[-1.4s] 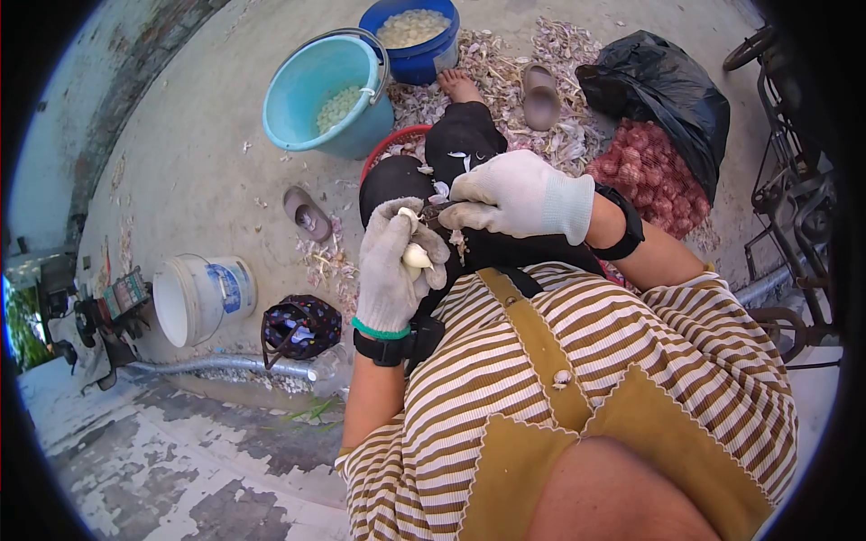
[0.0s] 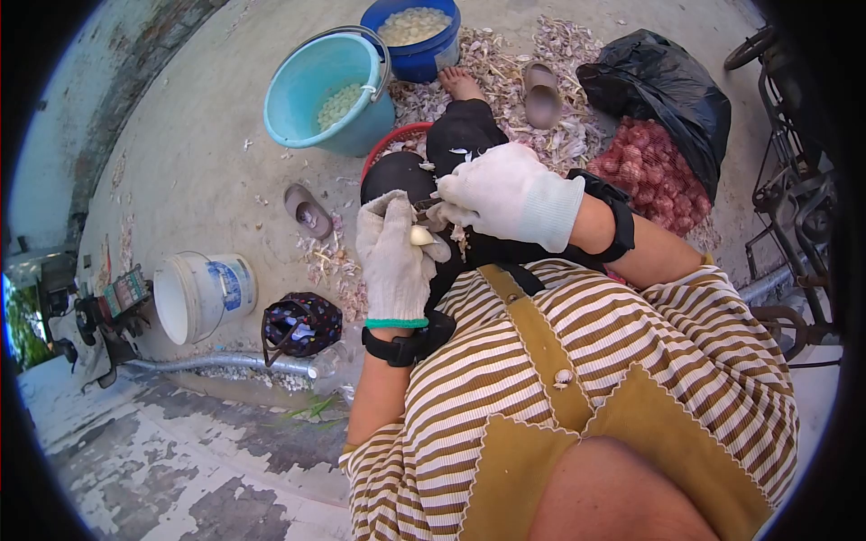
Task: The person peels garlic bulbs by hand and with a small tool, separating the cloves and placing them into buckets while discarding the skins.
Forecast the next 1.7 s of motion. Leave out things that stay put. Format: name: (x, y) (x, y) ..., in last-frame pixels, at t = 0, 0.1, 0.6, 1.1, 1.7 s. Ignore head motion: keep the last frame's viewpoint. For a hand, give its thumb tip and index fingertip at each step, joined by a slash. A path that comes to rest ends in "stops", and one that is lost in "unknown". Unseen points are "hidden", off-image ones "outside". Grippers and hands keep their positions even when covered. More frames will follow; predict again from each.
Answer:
small metal knife: (430, 216) (430, 217) (432, 186) (440, 186) (421, 212)
slender garlic clove: hidden hidden (410, 220) (393, 217) (398, 216)
plump peeled garlic clove: (421, 237) (420, 238) (415, 249) (399, 244) (404, 244)
left hand: (399, 198)/(400, 196) (395, 199)/(400, 197) (387, 208)/(407, 201) (372, 210)/(395, 198) (380, 208)/(399, 200)
right hand: (457, 213)/(467, 201) (456, 213)/(466, 201) (450, 193)/(461, 184) (446, 202)/(471, 189) (439, 222)/(460, 206)

